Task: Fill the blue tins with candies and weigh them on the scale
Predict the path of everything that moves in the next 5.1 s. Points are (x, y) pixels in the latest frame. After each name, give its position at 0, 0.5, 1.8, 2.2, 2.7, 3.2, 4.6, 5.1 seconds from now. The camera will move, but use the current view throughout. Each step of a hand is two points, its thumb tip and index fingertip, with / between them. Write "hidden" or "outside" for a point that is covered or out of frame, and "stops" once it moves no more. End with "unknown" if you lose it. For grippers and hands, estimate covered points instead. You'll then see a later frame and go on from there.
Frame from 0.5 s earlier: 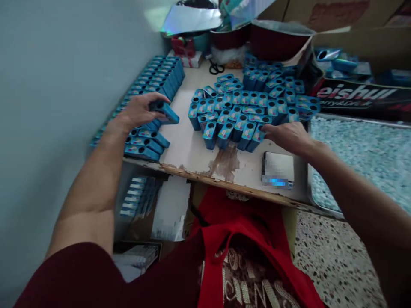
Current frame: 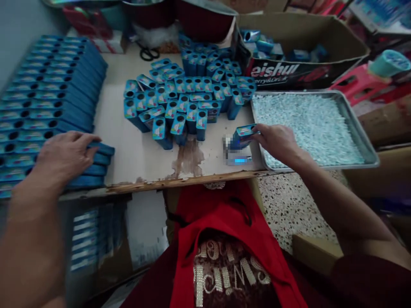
blue candy tin: (101, 149) (122, 146) stops
blue candy tin: (243, 136) (244, 138) (244, 138) (244, 138) (244, 138) (244, 138) (264, 120) (263, 121)
right hand: (252, 135)/(250, 135) (287, 113)/(297, 124) (253, 135)/(253, 133) (257, 132)/(248, 132) (268, 127)/(266, 124) (275, 143)/(272, 140) (265, 110)/(261, 120) (261, 117)/(261, 123)

